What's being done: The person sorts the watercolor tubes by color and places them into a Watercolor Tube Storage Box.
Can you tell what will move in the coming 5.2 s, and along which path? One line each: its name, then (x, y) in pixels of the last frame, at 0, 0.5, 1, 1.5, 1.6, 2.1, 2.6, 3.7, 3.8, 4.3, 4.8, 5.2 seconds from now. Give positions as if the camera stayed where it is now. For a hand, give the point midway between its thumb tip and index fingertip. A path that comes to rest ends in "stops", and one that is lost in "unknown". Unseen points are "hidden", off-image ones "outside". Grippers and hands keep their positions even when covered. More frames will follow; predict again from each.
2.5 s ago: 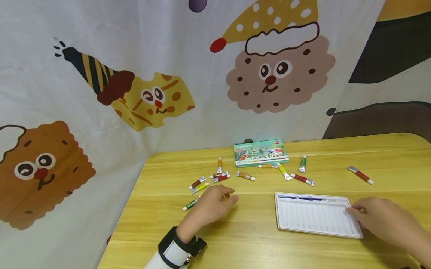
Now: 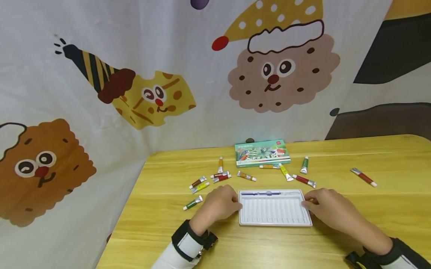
dark green paint tube: (193, 203) (194, 202) (195, 201) (194, 203) (195, 201) (215, 189) (237, 198) (246, 210) stops
left hand: (241, 210) (209, 193) (194, 205) (196, 205) (198, 204) (219, 190) (239, 199) (247, 209) stops

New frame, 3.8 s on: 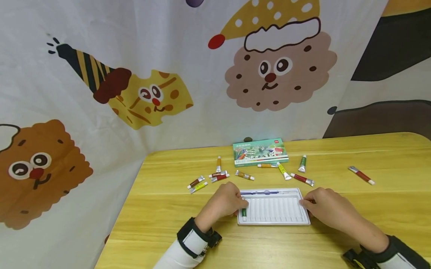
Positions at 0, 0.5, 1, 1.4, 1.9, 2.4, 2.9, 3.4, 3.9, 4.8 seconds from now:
green paint tube: (302, 163) (302, 163) (302, 163) (302, 163) (302, 163) (303, 164) (302, 163) (297, 164) (265, 183) (248, 197)
left hand: (246, 209) (244, 211) (244, 212) (244, 210) (243, 209) (243, 208) (243, 204) (252, 190) (261, 187) (253, 194)
right hand: (304, 206) (304, 205) (304, 206) (304, 206) (308, 196) (307, 168) (312, 167) (299, 168) (271, 188) (299, 194)

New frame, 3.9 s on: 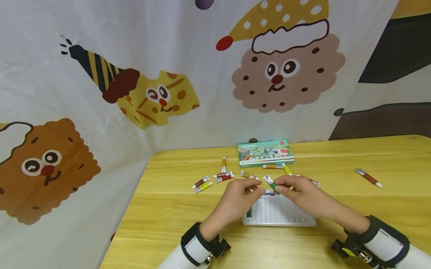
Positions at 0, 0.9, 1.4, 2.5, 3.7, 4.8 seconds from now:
green paint tube: (271, 184) (254, 198) (253, 210) stops
left hand: (267, 188) (258, 195) (256, 205) (254, 209) (254, 215) (247, 205)
right hand: (277, 189) (305, 196) (316, 208) (311, 209) stops

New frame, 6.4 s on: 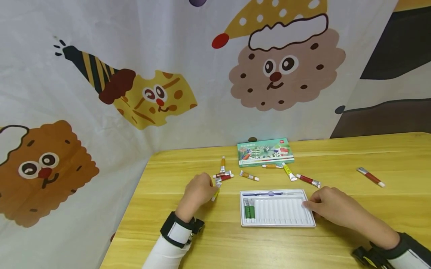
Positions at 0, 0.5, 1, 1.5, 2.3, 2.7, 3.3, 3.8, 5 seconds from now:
yellow-green paint tube: (216, 192) (219, 191) (230, 191) (247, 199) (256, 210) stops
left hand: (217, 192) (218, 199) (230, 195) (246, 205) (256, 214) stops

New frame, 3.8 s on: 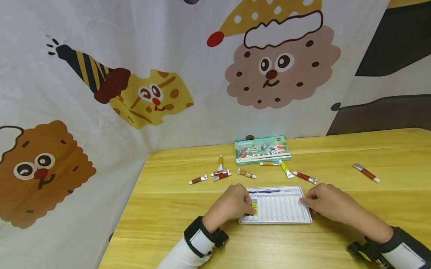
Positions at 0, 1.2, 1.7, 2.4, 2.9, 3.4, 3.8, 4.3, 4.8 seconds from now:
yellow paint tube: (286, 169) (286, 169) (286, 169) (286, 169) (286, 169) (286, 169) (284, 170) (283, 166) (273, 183)
left hand: (253, 213) (255, 213) (253, 210) (253, 207) (249, 206) (236, 206) (241, 197) (248, 189) (268, 187)
right hand: (308, 206) (307, 206) (307, 206) (307, 206) (295, 177) (292, 175) (293, 179) (291, 172) (281, 184)

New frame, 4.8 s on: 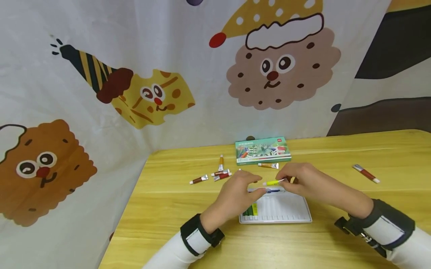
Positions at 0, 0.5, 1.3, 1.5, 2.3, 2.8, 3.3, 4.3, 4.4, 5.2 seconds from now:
yellow paint tube: (273, 182) (267, 191) (257, 203) (257, 204) (260, 205) (260, 207) stops
left hand: (268, 187) (272, 195) (254, 207) (254, 211) (261, 212) (259, 214) (258, 212) (255, 206) (252, 202) (208, 174)
right hand: (282, 184) (277, 189) (310, 205) stops

